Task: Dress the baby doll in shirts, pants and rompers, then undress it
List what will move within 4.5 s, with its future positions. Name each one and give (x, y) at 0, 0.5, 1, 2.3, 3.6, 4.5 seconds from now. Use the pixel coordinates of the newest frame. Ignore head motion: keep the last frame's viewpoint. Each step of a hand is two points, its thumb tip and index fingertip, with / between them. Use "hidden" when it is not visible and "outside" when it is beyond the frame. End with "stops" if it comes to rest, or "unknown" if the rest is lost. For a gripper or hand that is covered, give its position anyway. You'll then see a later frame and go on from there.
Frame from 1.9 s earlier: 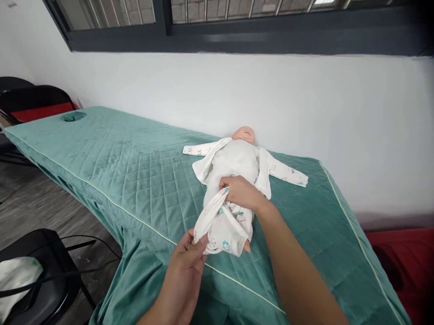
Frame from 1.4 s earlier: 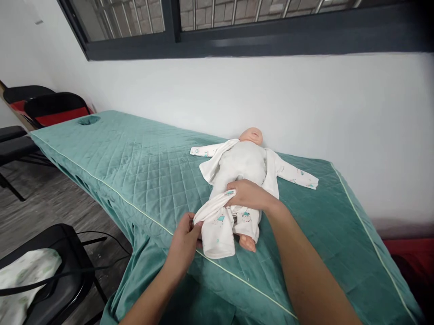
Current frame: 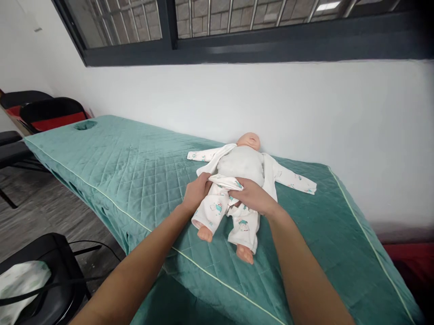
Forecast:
white printed baby pants: (227, 208) (233, 204) (231, 207) (233, 199) stops
left hand: (211, 182)/(212, 178) (211, 183)/(213, 180) (210, 166)/(214, 182) (227, 161)/(218, 164) (219, 173)/(216, 171) (226, 173)/(232, 167)
right hand: (229, 192)/(223, 187) (256, 169)/(247, 177) (242, 184)/(241, 185) (262, 170)/(265, 170) (263, 181)/(267, 184) (259, 182)/(260, 180)

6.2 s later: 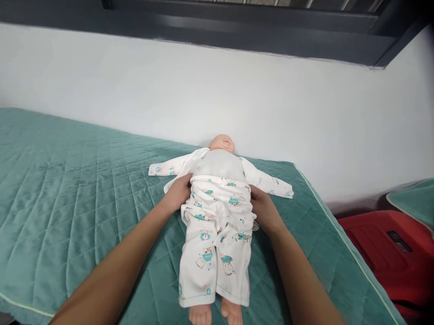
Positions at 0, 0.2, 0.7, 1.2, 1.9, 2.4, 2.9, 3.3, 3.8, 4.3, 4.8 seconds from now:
left hand: (199, 186)/(203, 186) (191, 184)/(194, 183) (195, 179)/(201, 176) (204, 187)/(201, 187) (202, 170)/(201, 169) (197, 180)/(196, 180) (194, 170)/(190, 173) (194, 176)/(196, 177) (197, 182)/(201, 176) (196, 180)/(196, 177) (194, 180)/(194, 179)

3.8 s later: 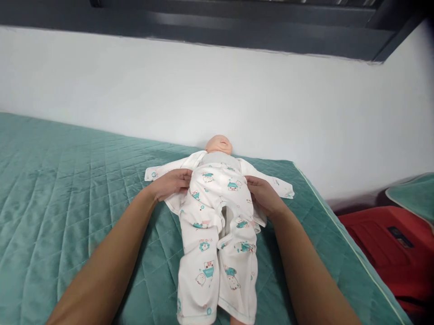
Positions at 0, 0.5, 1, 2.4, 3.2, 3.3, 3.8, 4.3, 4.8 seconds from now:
left hand: (195, 186)/(200, 178) (194, 183)/(195, 180) (193, 184)/(193, 182) (193, 192)/(198, 185) (199, 194)/(207, 180) (203, 193)/(209, 179) (208, 190)/(210, 181) (203, 188)/(207, 177) (205, 190)/(209, 181)
right hand: (241, 187)/(235, 181) (241, 193)/(236, 186) (242, 194)/(242, 192) (237, 191)/(230, 183) stops

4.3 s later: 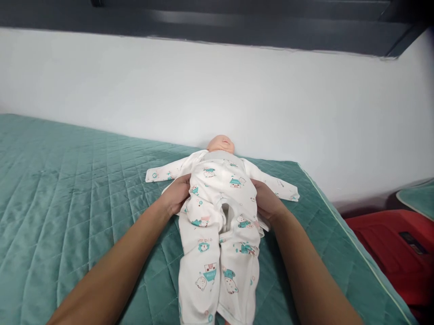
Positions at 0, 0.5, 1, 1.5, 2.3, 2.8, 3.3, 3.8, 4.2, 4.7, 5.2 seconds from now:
left hand: (204, 190)/(208, 179) (206, 192)/(210, 182) (209, 182)/(212, 181) (210, 179)/(214, 177) (209, 176)/(212, 177) (202, 183)/(203, 171) (192, 167)/(194, 167) (213, 177)/(207, 173) (210, 161)/(202, 163) (206, 158)/(206, 159) (187, 173)/(192, 171)
right hand: (237, 191)/(232, 182) (237, 190)/(230, 184) (238, 190)/(230, 179) (237, 190)/(231, 183) (236, 185)/(233, 185) (243, 186)/(236, 186) (249, 174)/(247, 174) (225, 179)/(233, 178) (224, 162)/(229, 169) (228, 159)/(231, 164) (252, 187)/(248, 180)

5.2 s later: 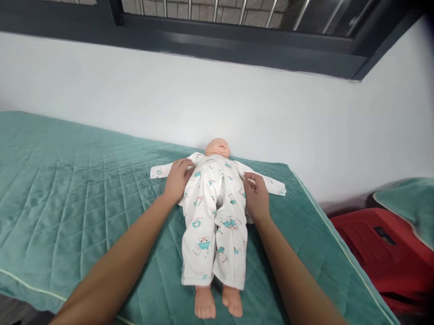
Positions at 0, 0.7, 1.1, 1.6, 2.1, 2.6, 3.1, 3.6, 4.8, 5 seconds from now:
white printed baby pants: (215, 215) (217, 221) (216, 222) (215, 235) (218, 222) (216, 237) (218, 230) stops
white long-sleeved baby shirt: (244, 170) (244, 170) (244, 170) (244, 170) (244, 170) (244, 170) (244, 170) (244, 170) (258, 195) (255, 193)
left hand: (191, 168)/(196, 167) (186, 292)/(194, 278) (186, 298)/(195, 293) (182, 324)/(191, 303) (216, 286)/(223, 287) (194, 323)/(209, 320) (190, 218)/(199, 208) (197, 220)/(205, 212) (173, 206)/(179, 200) (172, 195)/(164, 190)
right hand: (247, 181)/(244, 176) (224, 298)/(214, 287) (216, 286)/(207, 284) (240, 310)/(228, 293) (246, 286)/(237, 278) outside/(243, 320) (239, 227)/(230, 218) (242, 226)/(229, 212) (261, 230)/(255, 227) (274, 220)/(273, 215)

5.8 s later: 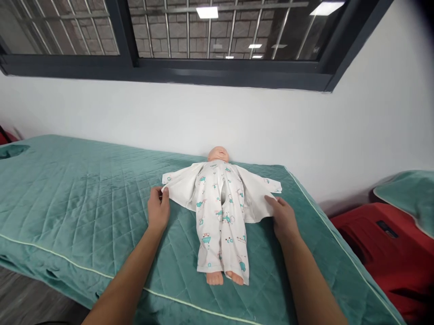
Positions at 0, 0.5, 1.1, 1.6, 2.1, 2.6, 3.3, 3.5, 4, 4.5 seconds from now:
white long-sleeved baby shirt: (252, 191) (240, 180) (214, 191) (217, 193) stops
left hand: (167, 187)/(166, 191) (176, 183)/(180, 191) (207, 166)/(210, 165) (219, 159)/(221, 162) (218, 155)/(219, 159) (219, 159)/(221, 160) (221, 161)/(219, 160) (222, 160)/(220, 161) (219, 164)/(222, 160) (218, 163)/(225, 162)
right hand: (264, 196)/(266, 199) (236, 199)/(234, 202) (225, 163)/(230, 168) (230, 164)/(231, 169) (225, 158)/(226, 163) (225, 158)/(222, 160) (219, 165)/(221, 163) (219, 166)/(222, 164) (220, 166)/(220, 161) (226, 158)/(224, 165)

